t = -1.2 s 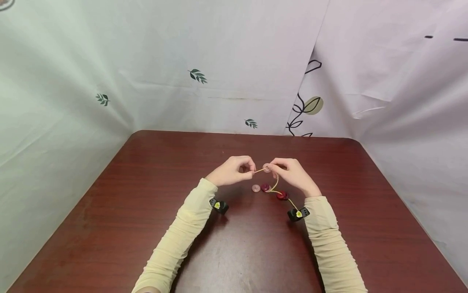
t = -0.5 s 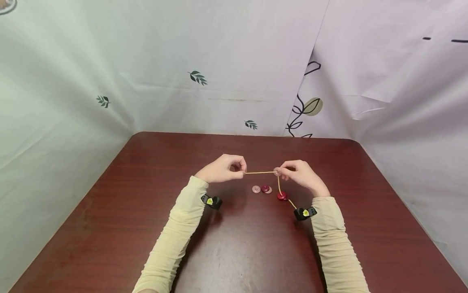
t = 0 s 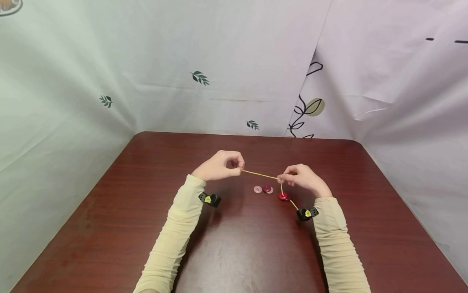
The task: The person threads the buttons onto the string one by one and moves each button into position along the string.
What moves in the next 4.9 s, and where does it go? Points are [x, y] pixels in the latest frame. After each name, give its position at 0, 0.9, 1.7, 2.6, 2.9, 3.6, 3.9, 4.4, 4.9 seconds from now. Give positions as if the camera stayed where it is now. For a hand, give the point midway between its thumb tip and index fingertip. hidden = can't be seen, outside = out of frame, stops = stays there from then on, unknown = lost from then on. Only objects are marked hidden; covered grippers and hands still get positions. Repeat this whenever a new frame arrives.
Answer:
yellow string: [275, 178] [268, 186] [265, 192] [266, 193] [269, 192] stops
pale pink button: [280, 179] [281, 193] stops
pale pink button: [257, 189] [257, 189] [257, 189] [257, 189] [257, 189] [257, 189] [257, 191] [241, 202] hidden
left hand: [237, 172] [235, 167] [240, 169] [247, 170] [249, 173] [259, 195] [257, 196] [253, 197] [238, 206]
right hand: [279, 181] [281, 195] [274, 183] [250, 177] [254, 176] [257, 175] stops

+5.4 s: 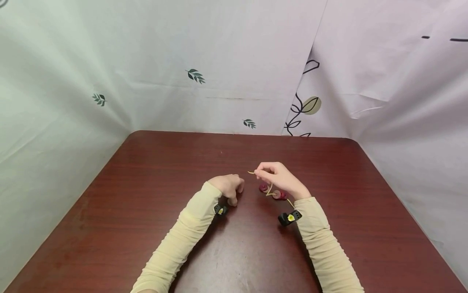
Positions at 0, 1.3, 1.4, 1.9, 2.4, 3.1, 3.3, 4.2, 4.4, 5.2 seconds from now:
pale pink button: hidden hidden hidden [241, 187] [245, 174] [246, 169] [246, 165] [248, 167] stops
left hand: [231, 201] [237, 198] [237, 197] [241, 190] [246, 178] [248, 168] [248, 166] [250, 169] stops

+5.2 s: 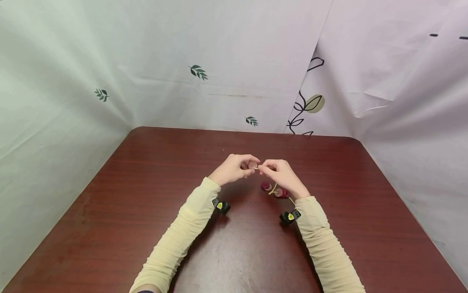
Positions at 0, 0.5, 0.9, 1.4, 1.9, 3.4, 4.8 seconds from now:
yellow string: [273, 190] [274, 190] [273, 190] [273, 189] [271, 189] [271, 188] [272, 176]
pale pink button: [253, 165] [252, 164] [253, 165] [254, 165] [254, 165] [259, 164] [266, 170]
left hand: [254, 168] [253, 168] [254, 168] [255, 169] [255, 168] [253, 167] [233, 166]

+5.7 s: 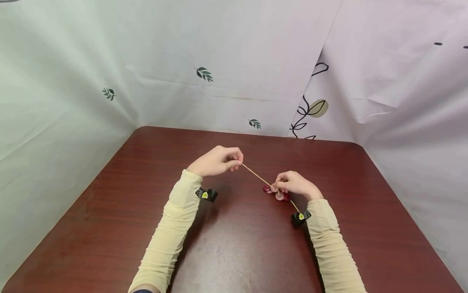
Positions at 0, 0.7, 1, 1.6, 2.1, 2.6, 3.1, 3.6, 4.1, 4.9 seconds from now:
yellow string: [266, 182] [267, 186] [263, 187] [261, 187] [272, 184] [276, 184] [277, 184] stops
small dark red button: [267, 189] [267, 189] [267, 189] [267, 189] [267, 189] [267, 189] [267, 189] [268, 189] [269, 194] [258, 193]
left hand: [237, 165] [239, 165] [242, 168] [249, 169] [255, 171] [266, 190] [265, 198] [264, 198] [265, 201] [254, 200]
right hand: [275, 189] [279, 194] [275, 181] [251, 171] [262, 172] [265, 172] stops

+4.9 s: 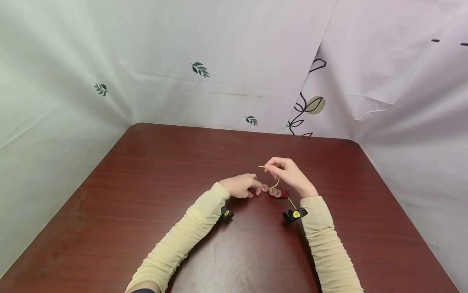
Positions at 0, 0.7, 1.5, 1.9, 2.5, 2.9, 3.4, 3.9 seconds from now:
small dark red button: [254, 190] [251, 190] [256, 176] [256, 172] [256, 167] stops
left hand: [251, 198] [247, 197] [254, 180] [254, 176] [255, 170] stops

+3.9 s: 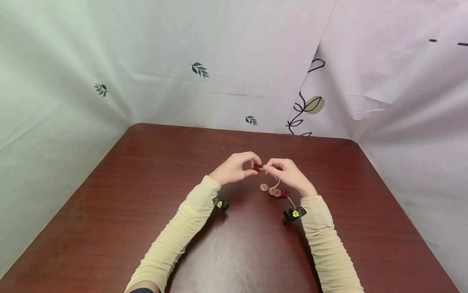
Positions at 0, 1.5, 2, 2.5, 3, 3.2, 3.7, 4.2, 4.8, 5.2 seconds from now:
small dark red button: [257, 168] [259, 168] [260, 166] [261, 166] [263, 164] [267, 162] [269, 164] [271, 171] [275, 181] [274, 188]
left hand: [256, 170] [259, 171] [259, 170] [258, 168] [254, 167] [253, 165] [250, 161] stops
right hand: [262, 172] [259, 172] [258, 171] [259, 169] [263, 166] [265, 164] [268, 166] [272, 171] [274, 182] [276, 188]

